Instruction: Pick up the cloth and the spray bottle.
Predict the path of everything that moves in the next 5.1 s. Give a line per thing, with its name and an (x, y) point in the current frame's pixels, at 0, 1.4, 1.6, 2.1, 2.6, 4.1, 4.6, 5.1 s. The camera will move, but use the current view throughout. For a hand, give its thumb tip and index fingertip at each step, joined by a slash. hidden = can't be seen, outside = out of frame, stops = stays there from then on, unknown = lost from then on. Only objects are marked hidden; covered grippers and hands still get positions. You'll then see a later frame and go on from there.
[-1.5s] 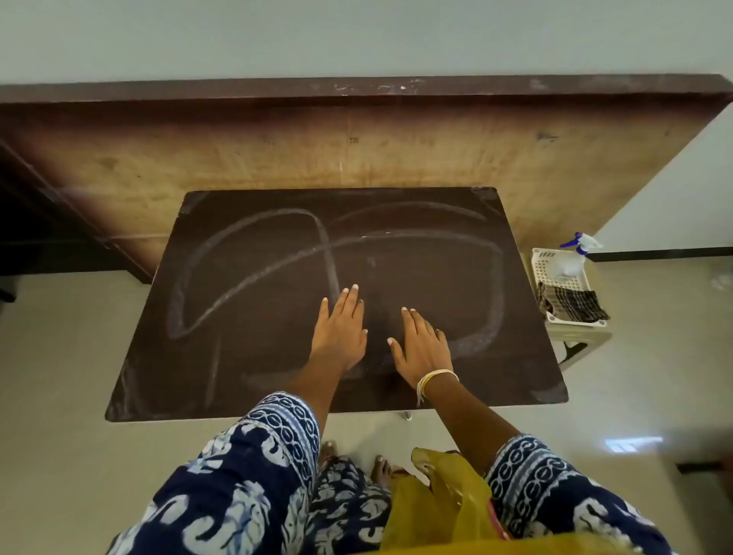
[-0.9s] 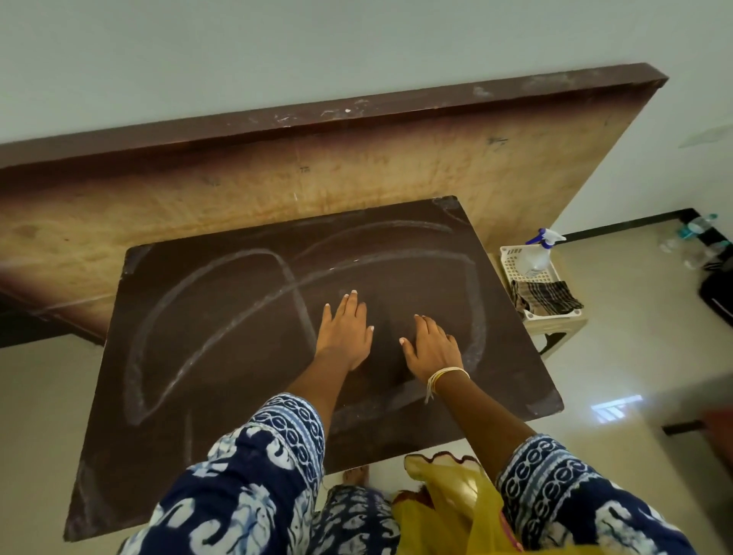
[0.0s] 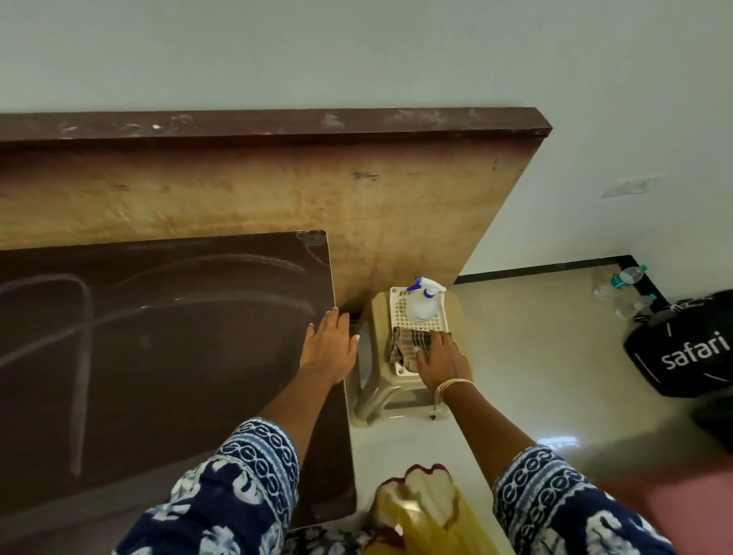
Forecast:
brown and black checked cloth: (409, 347) (425, 343) (419, 348) (417, 353) (417, 337) (397, 344) (397, 327) (352, 364)
white spray bottle with blue trigger: (423, 301) (423, 301) (423, 301) (423, 301) (423, 301) (444, 321) (481, 323) (441, 408)
left hand: (356, 333)/(347, 312) (415, 347)/(411, 337) (410, 345)/(408, 338) (406, 351)/(404, 348) (402, 310)/(418, 330) (402, 324)/(390, 332) (403, 310)/(378, 312) (358, 350)/(342, 343)
right hand: (419, 348)/(429, 336) (443, 340)/(442, 331) (430, 340)/(430, 327) (427, 348)/(420, 343) (431, 325)/(417, 324) (430, 304)/(430, 301) (458, 285)/(454, 297) (413, 370)/(415, 361)

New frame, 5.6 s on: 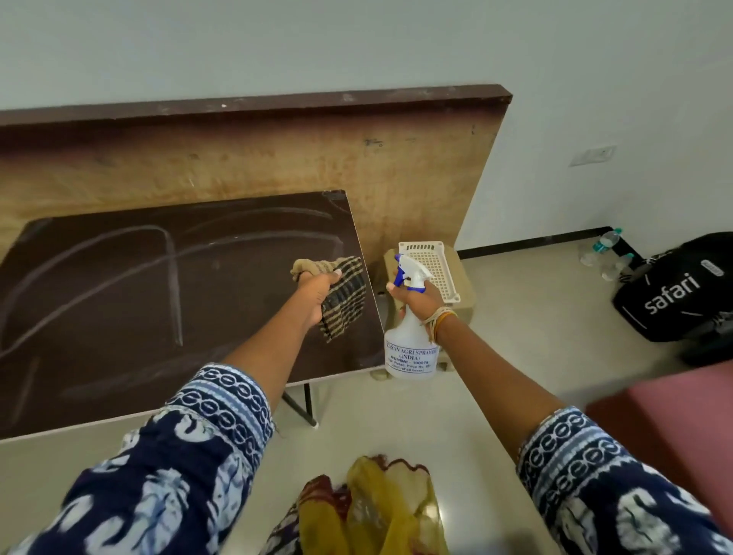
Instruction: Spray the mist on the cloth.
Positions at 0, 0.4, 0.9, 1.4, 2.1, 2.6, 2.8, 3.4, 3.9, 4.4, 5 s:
brown and black checked cloth: (339, 293) (254, 309) (146, 287) (129, 258) (118, 229) (113, 223) (112, 224) (110, 224) (108, 225) (109, 226) (120, 227)
white spray bottle with blue trigger: (411, 330) (337, 345) (229, 328) (207, 306) (194, 284) (186, 279) (189, 277) (190, 276) (183, 275) (193, 279) (210, 268)
left hand: (339, 277)/(328, 279) (255, 293)/(252, 289) (140, 266)/(151, 264) (116, 224)/(144, 238) (101, 195)/(129, 207) (98, 190)/(121, 203) (100, 192)/(120, 203) (96, 191)/(119, 202) (94, 191)/(118, 202) (97, 195)/(118, 206) (110, 197)/(129, 208)
right hand: (388, 289)/(393, 284) (309, 302)/(311, 296) (193, 270)/(195, 279) (170, 245)/(167, 249) (140, 221)/(148, 239) (134, 211)/(137, 232) (141, 209)/(142, 231) (139, 208)/(139, 225) (130, 207)/(129, 223) (143, 219)/(148, 227) (168, 215)/(179, 215)

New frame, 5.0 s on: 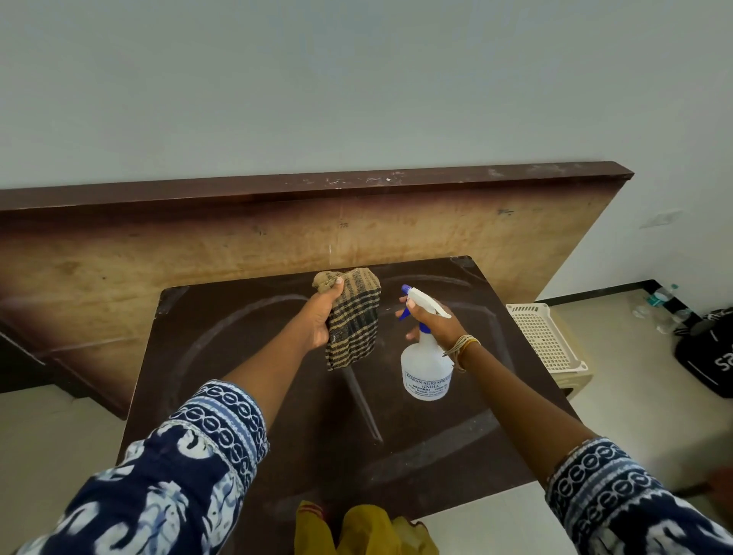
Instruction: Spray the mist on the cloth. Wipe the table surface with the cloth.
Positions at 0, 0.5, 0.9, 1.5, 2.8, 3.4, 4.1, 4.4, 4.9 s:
brown and black checked cloth: (352, 315) (347, 324) (357, 331) (367, 353) (232, 351) (204, 384) (327, 324) (249, 309) (291, 294)
white spray bottle with blue trigger: (426, 355) (422, 340) (428, 345) (426, 352) stops
left hand: (346, 283)/(359, 293) (342, 294)/(353, 305) (357, 301)/(366, 313) (365, 321)/(375, 332) (140, 391)/(149, 391) (145, 408)/(133, 390) (164, 359)/(156, 341) stops
right hand: (409, 303)/(404, 300) (412, 307)/(418, 306) (424, 323)/(432, 321) (396, 319)/(392, 327) (198, 365)/(220, 358) (171, 402)/(183, 375) (307, 323)/(323, 311) (216, 312)/(229, 296) (269, 293)/(279, 278)

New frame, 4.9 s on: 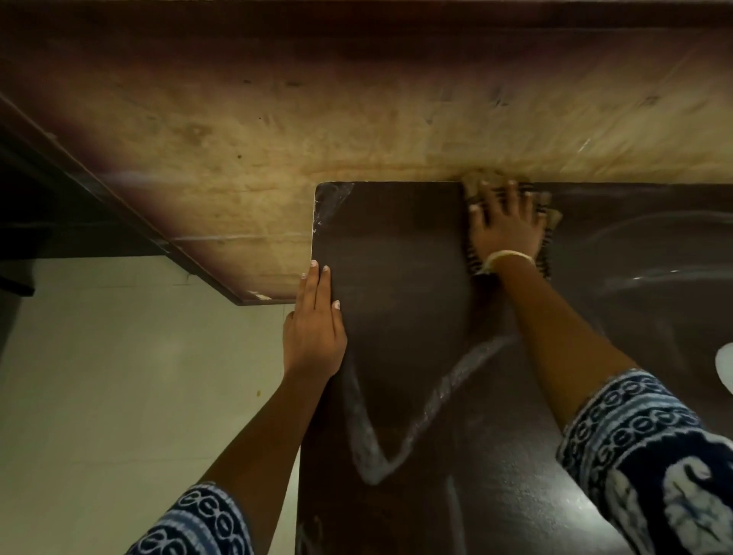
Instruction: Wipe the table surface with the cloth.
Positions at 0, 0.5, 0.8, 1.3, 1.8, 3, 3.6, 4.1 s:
brown and black checked cloth: (511, 220) (367, 223) (430, 209) (369, 261) (571, 333) (376, 455) (575, 544) (422, 526)
left hand: (335, 302)/(324, 271) (333, 305)/(321, 271) (333, 302)/(323, 269) (330, 302)/(321, 274) (320, 396)/(306, 358) (308, 438)/(299, 399) (297, 506)/(315, 489) (289, 539)/(308, 530)
right hand: (476, 213)/(487, 188) (326, 231)/(328, 203) (397, 200)/(403, 175) (341, 278)/(338, 248) (535, 324)/(557, 299) (335, 489)/(340, 433) (524, 533)/(551, 489) (402, 549)/(415, 490)

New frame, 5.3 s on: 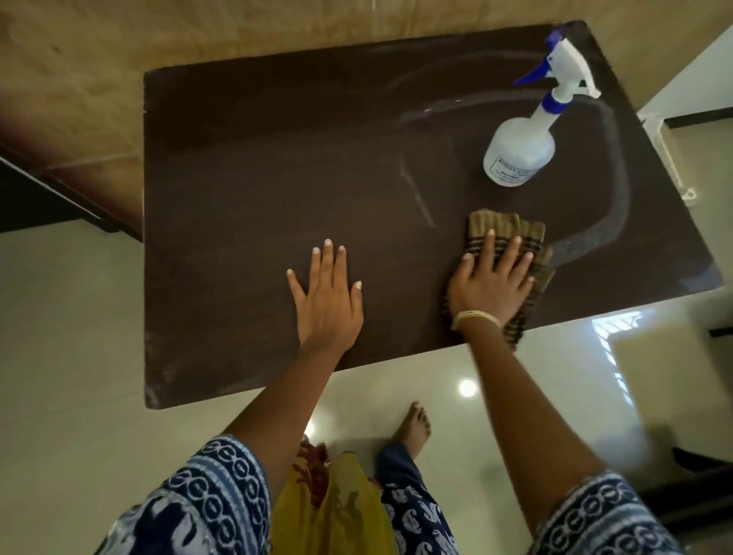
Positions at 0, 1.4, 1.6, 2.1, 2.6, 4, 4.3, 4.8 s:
brown and black checked cloth: (503, 264) (444, 138) (367, 143) (452, 95) (305, 95) (464, 88) (319, 117) (404, 137)
left hand: (353, 281)/(337, 249) (332, 242)/(316, 212) (301, 203)/(286, 173) (313, 159)/(298, 135) (323, 161)/(306, 142) (322, 159)/(308, 136) (285, 194)/(263, 177) (287, 261)/(264, 240)
right hand: (458, 258)/(481, 236) (417, 137)/(422, 117) (327, 153)/(327, 131) (429, 93)/(440, 75) (288, 107)/(279, 96) (433, 86)/(449, 71) (290, 131)/(291, 105) (384, 154)/(388, 130)

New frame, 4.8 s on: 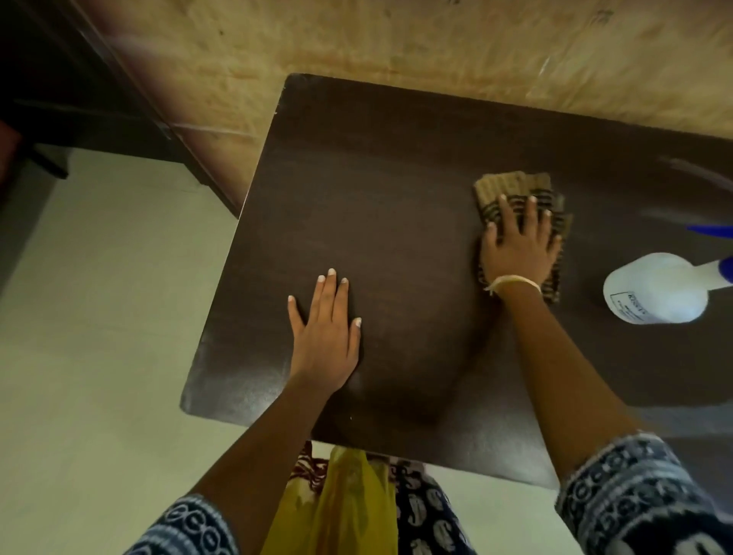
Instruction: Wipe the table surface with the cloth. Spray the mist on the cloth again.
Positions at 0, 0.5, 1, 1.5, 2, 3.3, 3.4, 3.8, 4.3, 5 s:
brown and black checked cloth: (523, 227) (439, 271) (541, 358) (323, 369) (436, 434) (609, 322) (597, 310) (607, 261) (614, 223) (616, 212)
white spray bottle with blue trigger: (672, 285) (672, 285) (672, 285) (672, 285) (672, 285) (677, 284) (673, 283) (662, 292) (696, 326) (716, 338)
left hand: (354, 319)/(339, 284) (342, 346)/(330, 309) (341, 353)/(333, 317) (254, 438)/(245, 394) (296, 466)/(298, 420) (604, 270)/(572, 266) (597, 251)/(561, 255) (632, 192)/(593, 216) (638, 199)/(616, 195) (620, 185)/(617, 186)
right hand: (494, 237)/(507, 211) (399, 281)/(413, 247) (502, 358)/(528, 329) (288, 407)/(293, 363) (411, 454)/(421, 419) (698, 299)/(730, 276) (695, 285)/(732, 255) (701, 245)/(678, 243) outside/(679, 236) (722, 224)/(692, 274)

